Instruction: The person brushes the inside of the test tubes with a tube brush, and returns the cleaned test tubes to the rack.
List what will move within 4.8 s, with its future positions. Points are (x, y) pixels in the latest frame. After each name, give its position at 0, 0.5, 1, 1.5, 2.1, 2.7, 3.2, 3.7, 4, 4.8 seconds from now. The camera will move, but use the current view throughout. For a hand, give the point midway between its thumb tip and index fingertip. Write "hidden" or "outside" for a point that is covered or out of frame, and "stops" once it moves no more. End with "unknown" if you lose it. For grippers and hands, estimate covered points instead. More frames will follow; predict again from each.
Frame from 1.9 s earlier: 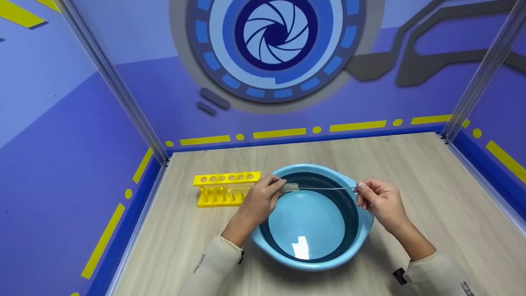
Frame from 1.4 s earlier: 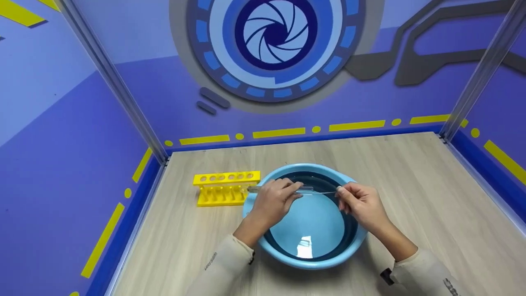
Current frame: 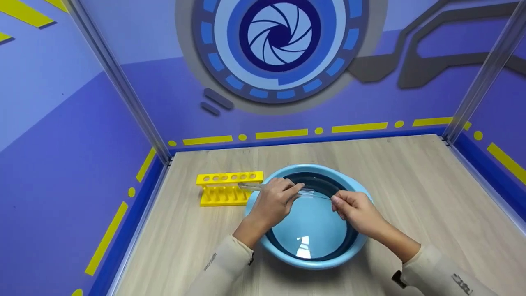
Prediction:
left hand: (307, 193) (308, 203) (305, 202) (303, 197) (308, 206) (308, 196) (307, 203) (310, 195) (310, 201) (309, 204)
right hand: (333, 208) (333, 208) (326, 209) (328, 220) (335, 202) (330, 216) (335, 201) (332, 215) (335, 206) (339, 206)

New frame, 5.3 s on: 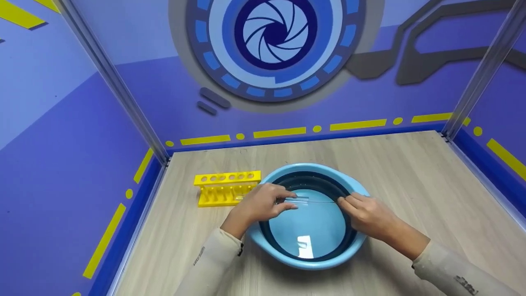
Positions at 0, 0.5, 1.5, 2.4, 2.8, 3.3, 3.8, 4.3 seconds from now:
clear glass test tube: (271, 199) (263, 201) (255, 192) (251, 196) (257, 197) (264, 192) (274, 193) (280, 195)
wire-handled tube brush: (296, 200) (313, 202) (328, 195) (336, 195) (329, 198) (316, 197) (302, 200) (291, 197)
left hand: (300, 205) (293, 205) (283, 196) (279, 198) (287, 200) (293, 197) (305, 201) (310, 202)
right hand: (343, 206) (358, 207) (378, 201) (388, 202) (379, 207) (359, 215) (342, 221) (332, 214)

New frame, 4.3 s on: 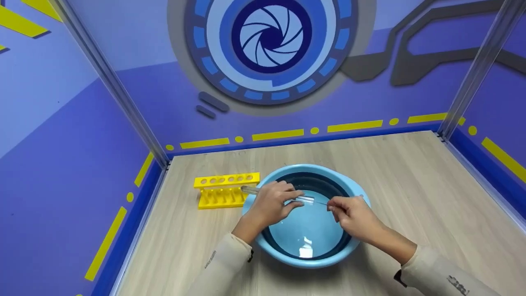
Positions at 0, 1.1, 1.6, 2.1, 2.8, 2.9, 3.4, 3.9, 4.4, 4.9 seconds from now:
clear glass test tube: (278, 195) (271, 186) (270, 195) (268, 205) (270, 195) (269, 197) (262, 202) (259, 204) (259, 202) (253, 196)
wire-handled tube brush: (288, 197) (281, 192) (281, 199) (282, 208) (287, 198) (288, 202) (299, 206) (308, 207) (315, 204) (320, 203)
left hand: (307, 202) (299, 196) (300, 201) (295, 213) (295, 199) (296, 201) (289, 207) (286, 210) (284, 206) (278, 201)
right hand: (330, 213) (321, 219) (324, 215) (328, 211) (333, 214) (335, 213) (345, 211) (354, 211) (362, 208) (366, 215)

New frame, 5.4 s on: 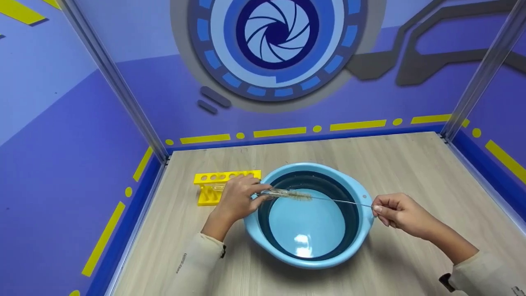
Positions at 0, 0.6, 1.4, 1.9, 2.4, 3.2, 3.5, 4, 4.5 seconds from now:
clear glass test tube: (251, 191) (246, 194) (250, 197) (258, 194) (265, 197) (278, 204) (277, 200) (276, 197) (275, 208)
wire-handled tube brush: (327, 199) (329, 196) (335, 198) (326, 199) (312, 199) (290, 206) (288, 203) (287, 200) (287, 209)
left hand: (276, 194) (272, 197) (276, 200) (285, 199) (292, 200) (306, 208) (304, 204) (304, 201) (304, 213)
right hand: (376, 214) (379, 205) (385, 214) (373, 215) (356, 214) (333, 214) stops

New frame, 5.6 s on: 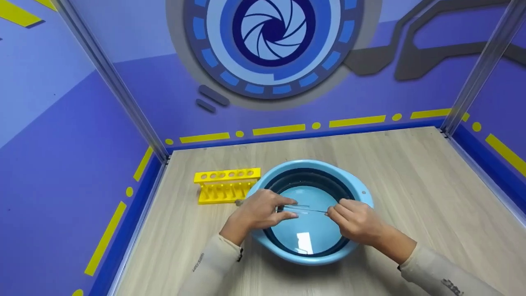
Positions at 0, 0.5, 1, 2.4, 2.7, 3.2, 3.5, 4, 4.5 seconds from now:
clear glass test tube: (273, 206) (272, 200) (273, 204) (253, 209) (251, 209) (250, 209) (245, 209) (241, 207) (234, 205)
wire-handled tube brush: (284, 207) (284, 202) (285, 207) (302, 210) (305, 210) (311, 207) (313, 207) (316, 205) (318, 203)
left hand: (302, 211) (301, 204) (301, 209) (278, 214) (277, 214) (276, 211) (273, 210) (268, 208) (259, 206)
right hand: (329, 214) (329, 216) (329, 216) (347, 216) (350, 215) (357, 212) (360, 210) (364, 208) (367, 206)

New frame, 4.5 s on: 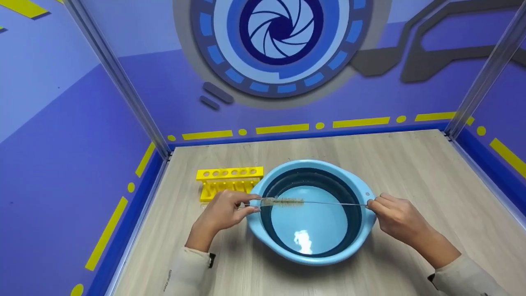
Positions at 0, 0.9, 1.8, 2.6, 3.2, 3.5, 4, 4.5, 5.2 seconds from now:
clear glass test tube: (238, 203) (228, 195) (219, 174) (223, 168) hidden hidden hidden hidden hidden
wire-handled tube brush: (322, 203) (319, 200) (314, 196) stops
left hand: (263, 205) (249, 195) (236, 168) (236, 161) (233, 148) (235, 150) stops
right hand: (371, 208) (361, 203) (348, 196) (349, 197) (349, 197) (349, 197) (350, 194) stops

